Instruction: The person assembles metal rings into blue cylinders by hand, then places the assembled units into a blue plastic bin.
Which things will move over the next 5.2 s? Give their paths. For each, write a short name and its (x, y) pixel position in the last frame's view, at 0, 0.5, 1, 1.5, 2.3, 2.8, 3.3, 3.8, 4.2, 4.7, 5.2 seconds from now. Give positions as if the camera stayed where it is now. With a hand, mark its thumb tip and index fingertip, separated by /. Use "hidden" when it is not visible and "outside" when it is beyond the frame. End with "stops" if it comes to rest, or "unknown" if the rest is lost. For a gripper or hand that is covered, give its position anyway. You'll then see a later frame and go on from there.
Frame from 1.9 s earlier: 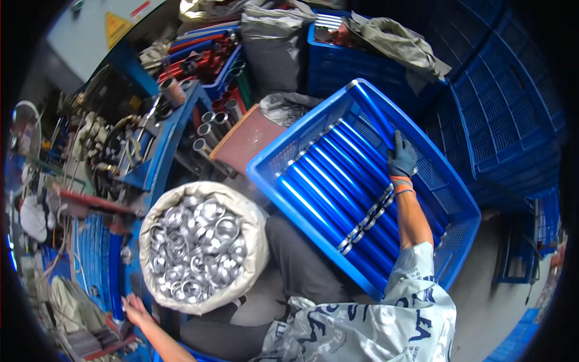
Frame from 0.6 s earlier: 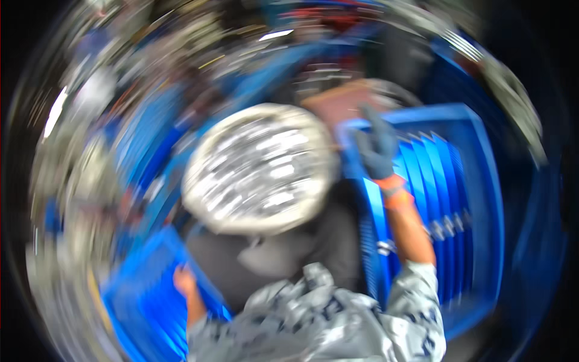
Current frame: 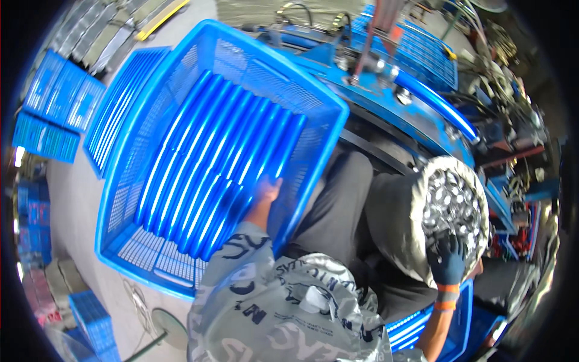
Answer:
blue metal tube: (282, 156) (295, 155) (439, 168) (445, 219) (439, 226) (433, 220) (431, 200) (428, 203) (417, 188) (420, 196) (427, 207)
silver metal ring: hidden hidden (490, 272) (495, 285) (486, 271) (467, 249) (356, 105) (348, 109) (326, 116) (332, 125) (337, 131)
silver metal ring: hidden hidden (477, 276) (484, 296) (460, 294) (456, 281) (465, 256) (460, 247) (438, 229) hidden hidden
silver metal ring: hidden hidden hidden hidden hidden hidden hidden hidden hidden (435, 230) (458, 249)
left hand: (279, 179)/(263, 175) (296, 179)/(286, 171) (396, 188)/(407, 157) (405, 214)/(428, 190) (396, 208)/(429, 192) (395, 212)/(421, 188) (413, 179)/(419, 164) (408, 187)/(414, 170) (394, 172)/(399, 159) (394, 176)/(401, 164) (400, 188)/(406, 176)
right hand: (435, 251)/(444, 238) (453, 278)/(460, 269) (482, 285)/(481, 261) (483, 304)/(493, 277) (473, 284)/(482, 249) (467, 264)/(472, 242) (464, 267)/(464, 249) (460, 254)/(473, 234) (435, 241)/(451, 226) (436, 238)/(444, 224) (454, 262)/(462, 247)

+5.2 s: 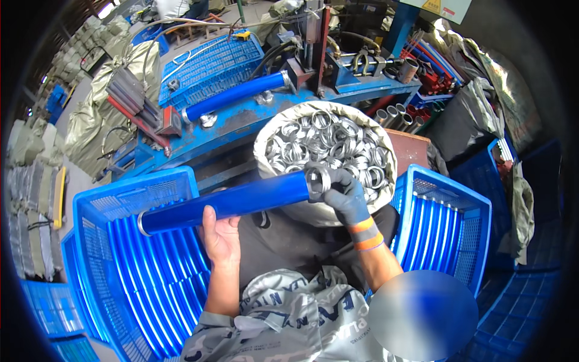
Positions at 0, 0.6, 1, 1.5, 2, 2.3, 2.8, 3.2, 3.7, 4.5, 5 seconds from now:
blue metal tube: (235, 94) (235, 94) (235, 94) (266, 16) (470, 155) (483, 220) (458, 260) (434, 246) (449, 260) (425, 236) (425, 236)
blue metal tube: (226, 202) (221, 199) (195, 184) (199, 134) (230, 95) (225, 98) (226, 88) stops
silver metal ring: (143, 224) (140, 220) (134, 217) (134, 157) (178, 114) (173, 119) (176, 111) stops
silver metal ring: (318, 180) (304, 177) (240, 142) (244, 90) (276, 73) (271, 77) (276, 70) stops
left hand: (207, 209)/(211, 192) (207, 204)/(213, 190) (172, 197)/(184, 183) (188, 144)/(192, 139) (225, 90)/(230, 98) (220, 95)/(227, 102) (217, 97)/(225, 101) (225, 180)/(217, 171) (229, 202)/(217, 192) (352, 269)/(342, 259) (263, 261)/(251, 257)
right hand: (322, 194)/(315, 177) (306, 192)/(304, 166) (256, 99)/(261, 79) (270, 58)/(275, 36) (438, 178)/(454, 160) (459, 240)/(464, 231) (435, 292)/(459, 287) (419, 277)/(436, 269) (431, 291)/(447, 285) (441, 205)/(444, 197) (336, 195)/(338, 167)

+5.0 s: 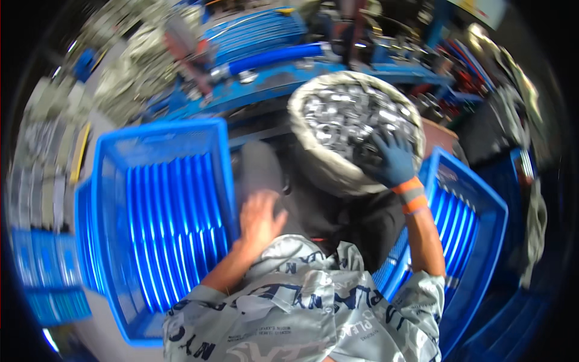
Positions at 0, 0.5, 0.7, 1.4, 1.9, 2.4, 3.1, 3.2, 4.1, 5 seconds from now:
blue metal tube: hidden (202, 192) (202, 192) (210, 195) (243, 130) (253, 143) (261, 139) (257, 137) (243, 132) (251, 124)
silver metal ring: hidden hidden hidden hidden (333, 116) (327, 118) (325, 110) (320, 102) (152, 126) (165, 119)
silver metal ring: hidden hidden hidden hidden (350, 139) (345, 146) (357, 135) (361, 132) (338, 126) (335, 109)
left hand: (290, 212)/(278, 206) (250, 242)/(238, 248) (213, 209)/(211, 209) (207, 209)/(191, 207) (222, 140)/(224, 107) (228, 150)/(242, 114) (241, 148)/(251, 112) (242, 146)/(248, 111) (213, 123)/(222, 111) (223, 115)/(232, 107)
right hand: (372, 162)/(378, 136) (384, 148)/(379, 125) (393, 146)/(385, 122) (382, 127)/(388, 118) (354, 114)/(334, 100) (326, 135)/(334, 103) (347, 116)/(343, 105) (351, 116)/(346, 110) (335, 139)/(345, 108) (328, 127)/(335, 98)

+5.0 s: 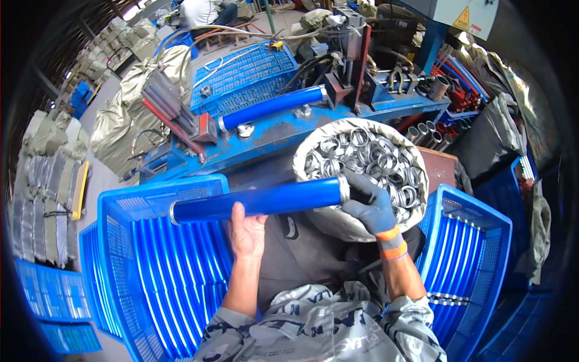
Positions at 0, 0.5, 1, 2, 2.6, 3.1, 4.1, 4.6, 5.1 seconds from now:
blue metal tube: (272, 106) (272, 106) (272, 106) (272, 106) (268, 100) (455, 57) (508, 248) (460, 268) (447, 259)
blue metal tube: (259, 201) (202, 185) (195, 174) (165, 178) (207, 148) (255, 103) (268, 105) stops
silver metal ring: (222, 124) (222, 124) (222, 124) (222, 124) (219, 113) hidden (483, 179) (470, 221) hidden
silver metal ring: (174, 213) (141, 214) (126, 203) (120, 208) (149, 180) (200, 125) (215, 123) stops
silver metal ring: (344, 189) (281, 154) (267, 151) (244, 145) (268, 121) (312, 87) hidden hidden (326, 90)
left hand: (234, 205)/(239, 190) (197, 192)/(209, 177) (216, 178)/(199, 166) (167, 185)/(180, 170) (195, 168)/(207, 160) (255, 101)/(255, 107) (248, 180)/(246, 176) (243, 173)/(240, 170) (193, 257)/(183, 259)
right hand: (340, 210)/(342, 176) (316, 124)/(312, 107) (260, 135)/(256, 140) (258, 158)/(251, 126) (300, 98)/(294, 79) (437, 123)/(435, 103) (475, 270)/(491, 259) (440, 290)/(460, 284) (441, 231)/(448, 220)

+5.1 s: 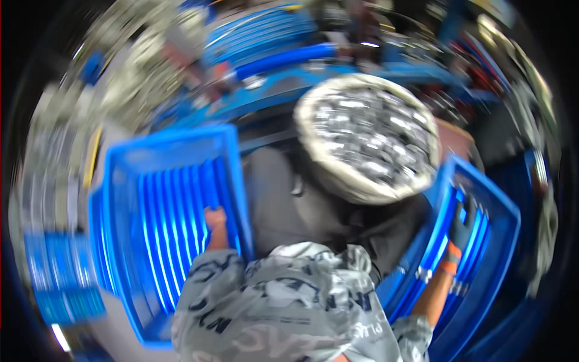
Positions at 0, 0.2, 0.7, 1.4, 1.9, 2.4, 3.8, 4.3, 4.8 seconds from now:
blue metal tube: (215, 190) (233, 199) (223, 185) (277, 136) (299, 166) (299, 172) (275, 146) (268, 145) (238, 129)
silver metal ring: hidden hidden hidden (400, 164) (389, 157) (382, 165) (189, 154) (183, 152) (177, 149)
silver metal ring: hidden hidden hidden hidden hidden hidden (376, 153) (363, 141) (298, 100)
left hand: (216, 206)/(207, 207) (243, 220)/(235, 224) (244, 207)/(237, 203) (272, 170)/(257, 141) (284, 181)/(286, 150) (277, 185)/(288, 155) (255, 146)/(271, 136) (257, 147)/(265, 135) (218, 137)/(235, 126)
right hand: (453, 203)/(462, 194) (400, 165)/(404, 144) (389, 173)/(383, 160) (403, 182)/(403, 176) (391, 174)/(385, 165) (377, 188)/(389, 147) (368, 166)/(382, 117) (358, 151)/(364, 122) (312, 68)/(313, 58)

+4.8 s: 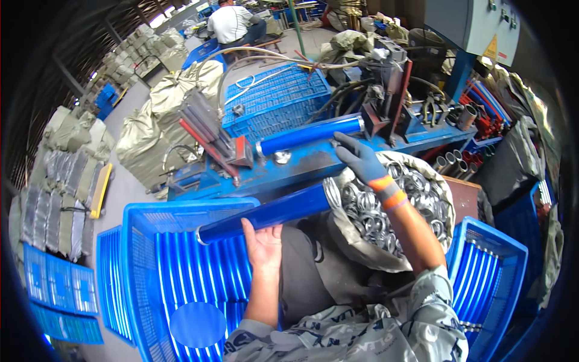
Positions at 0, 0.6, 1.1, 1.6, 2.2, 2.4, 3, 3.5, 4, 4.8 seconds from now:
blue metal tube: (310, 134) (352, 53) (529, 201) (513, 281) (467, 273) (467, 277) (448, 283) hidden hidden hidden
blue metal tube: (264, 215) (282, 180) (307, 132) stops
blue metal tube: hidden hidden hidden hidden hidden hidden hidden (207, 301) (228, 307) (330, 239)
silver metal ring: (260, 148) (390, 119) (556, 116) (537, 233) (482, 238) (483, 241) hidden hidden hidden hidden
silver metal ring: (361, 123) (421, 188) (466, 256) hidden hidden hidden hidden hidden hidden hidden
silver metal ring: (200, 236) (208, 194) (251, 149) hidden hidden hidden (257, 138) stops
silver metal ring: (332, 194) (357, 167) (359, 122) hidden hidden hidden (357, 116) stops
left hand: (241, 221)/(257, 208) (270, 190)/(271, 184) (305, 128)/(304, 135) (298, 137)/(308, 143) (265, 190)/(263, 187) (274, 206)/(268, 199) (300, 216)/(295, 212) (222, 306)/(207, 307) (249, 314)/(231, 310) (328, 254)/(333, 223)
right hand: (338, 151)/(336, 136) (364, 104)/(370, 75) (500, 234)/(507, 210) (492, 305)/(510, 300) (464, 289)/(468, 287) (462, 288)/(472, 284) (436, 231)/(445, 211) (389, 233)/(381, 216) (391, 235)/(388, 227) (417, 234)/(403, 229)

